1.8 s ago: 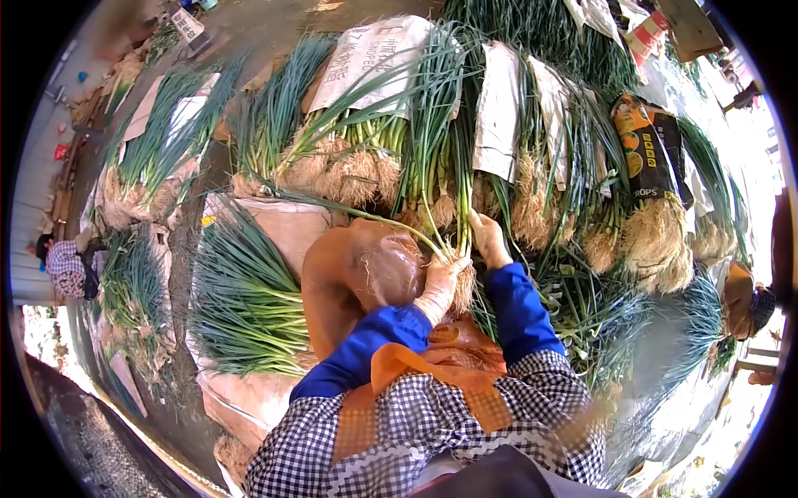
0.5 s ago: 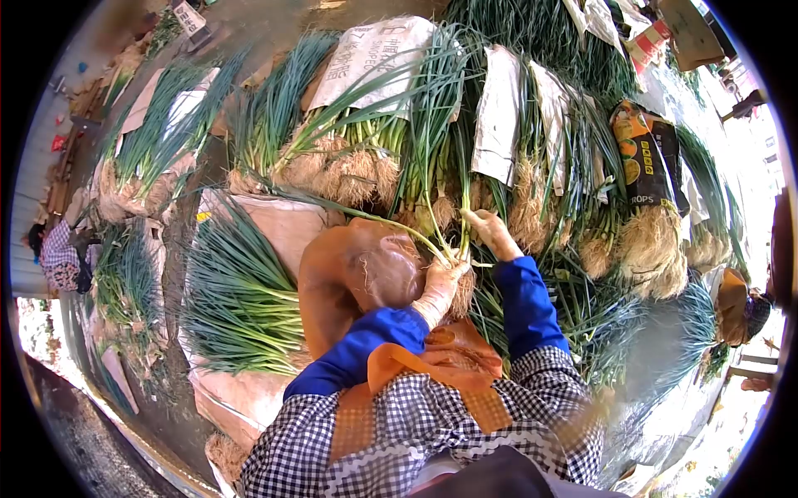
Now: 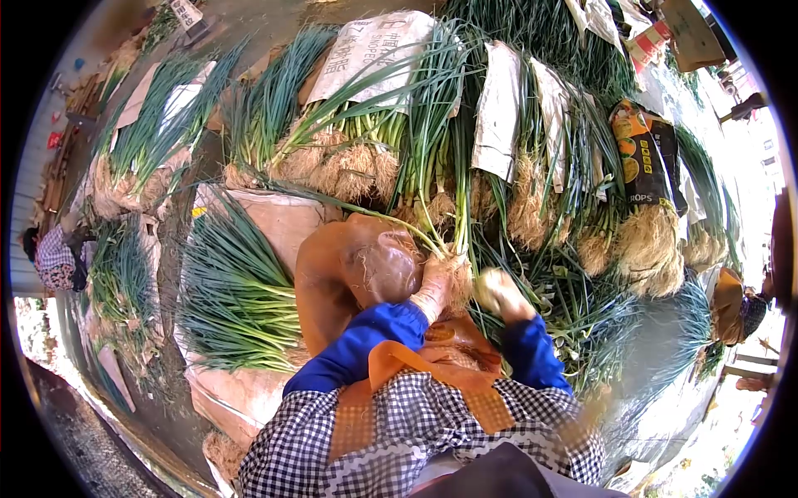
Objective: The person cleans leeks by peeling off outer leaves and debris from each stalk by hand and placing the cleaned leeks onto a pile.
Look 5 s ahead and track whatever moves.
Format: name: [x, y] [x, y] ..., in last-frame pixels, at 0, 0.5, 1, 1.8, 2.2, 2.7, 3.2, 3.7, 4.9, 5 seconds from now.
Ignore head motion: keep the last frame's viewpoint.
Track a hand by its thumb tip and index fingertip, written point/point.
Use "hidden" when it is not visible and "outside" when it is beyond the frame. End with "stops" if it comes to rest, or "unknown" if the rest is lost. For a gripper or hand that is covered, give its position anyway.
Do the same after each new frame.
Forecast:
bunch of leeks with roots: [444, 203] [444, 203] [447, 205] [446, 205] [449, 204] [458, 208] [460, 213] [456, 213] [460, 213] [455, 209]
left hand: [462, 255]/[461, 245] [464, 262]/[457, 245] [464, 267]/[458, 249] [464, 257]/[461, 247] [447, 250]/[456, 250] [446, 249]/[458, 251] [446, 250]/[459, 251] [453, 250]/[457, 245] [458, 260]/[464, 258] [452, 259]/[460, 255]
right hand: [484, 281]/[488, 288] [455, 204]/[474, 200] [473, 179]/[476, 187] [536, 284]/[539, 285] [467, 206]/[450, 206] [480, 213]/[465, 216] [487, 233]/[487, 247] [462, 251]/[463, 252] [476, 249]/[463, 252] [485, 242]/[473, 246]

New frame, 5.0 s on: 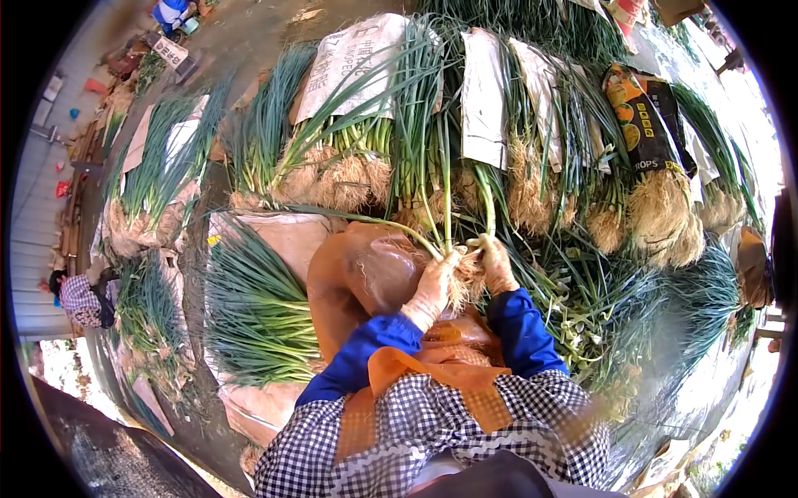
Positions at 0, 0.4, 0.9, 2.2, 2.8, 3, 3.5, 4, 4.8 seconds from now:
bunch of leeks with roots: [449, 205] [434, 191] [415, 186] [427, 206] stops
left hand: [452, 257]/[460, 251] [432, 244]/[441, 234] [441, 236]/[450, 239] [463, 268]/[465, 264] [460, 265]/[463, 258] [457, 263]/[459, 257] stops
right hand: [484, 235]/[473, 241] [446, 198]/[449, 204] [487, 234]/[480, 242] [464, 215]/[456, 224] [481, 221]/[472, 231] [465, 205]/[451, 214] [509, 263]/[507, 260] [481, 298]/[489, 298] [512, 286]/[518, 291]

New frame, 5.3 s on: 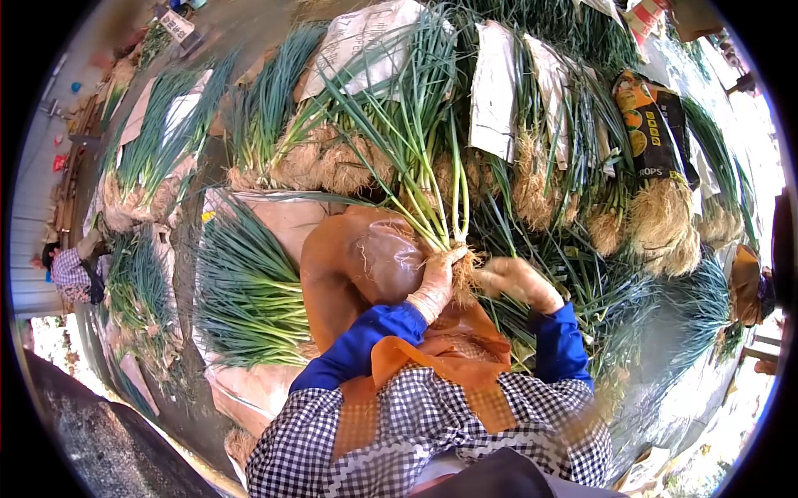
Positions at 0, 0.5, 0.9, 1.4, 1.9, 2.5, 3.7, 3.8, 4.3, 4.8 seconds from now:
bunch of leeks with roots: [431, 187] [433, 188] [434, 188] [431, 191] [432, 188] [292, 130] [425, 197] [429, 199] [423, 197] [422, 194]
left hand: [460, 249]/[464, 246] [466, 255]/[466, 249] [468, 256]/[466, 250] [467, 255]/[464, 244] [466, 247]/[475, 248] [307, 210]/[317, 165] [464, 256]/[465, 250] [466, 256]/[467, 250] [463, 253]/[464, 245] [459, 253]/[463, 245]
right hand: [483, 270]/[485, 273] [464, 231]/[473, 239] [475, 243]/[485, 248] [482, 261]/[488, 269] [463, 241]/[471, 245] [448, 178]/[455, 182] [473, 215]/[480, 231] [483, 203]/[481, 220] [487, 239]/[483, 255] [466, 201]/[452, 211]

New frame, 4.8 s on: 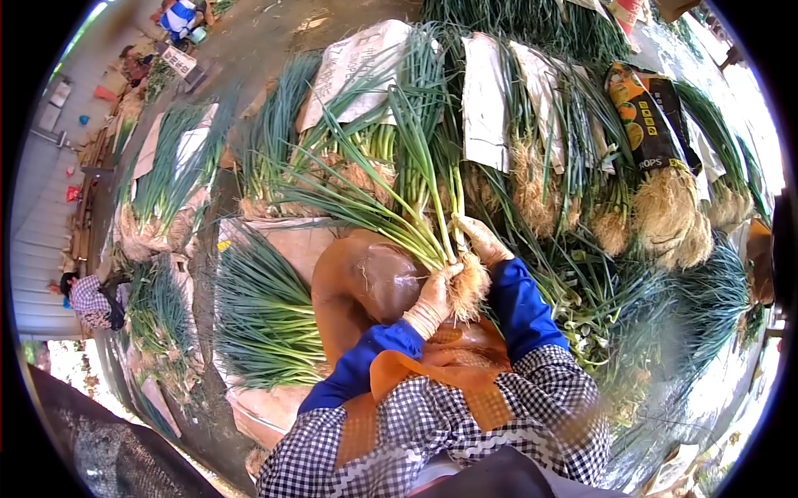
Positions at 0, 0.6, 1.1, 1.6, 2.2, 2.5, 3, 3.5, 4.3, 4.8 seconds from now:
bunch of leeks with roots: [419, 213] [417, 217] [416, 218] [418, 217] [414, 215] [419, 216] [413, 215] [397, 197] [420, 220] [418, 222]
long green leek leaf: hidden hidden hidden [455, 206] [493, 230] hidden hidden hidden hidden hidden
long green leek leaf: hidden hidden hidden hidden hidden hidden hidden hidden [464, 206] [503, 246]
left hand: [459, 267]/[463, 259] [451, 265]/[459, 260] [449, 263]/[461, 259] [461, 267]/[464, 260] [454, 263]/[456, 255] [455, 264]/[459, 255] [434, 261]/[455, 258] [395, 257]/[417, 250] [468, 279]/[471, 270] [445, 279]/[452, 266]
right hand: [462, 215]/[450, 227] [469, 226]/[459, 243] [459, 226]/[448, 240] [453, 212]/[467, 217] [516, 263]/[518, 275] [505, 246]/[506, 247] [448, 230]/[438, 219] [485, 226]/[484, 245] [471, 243]/[460, 248] [526, 271]/[529, 280]

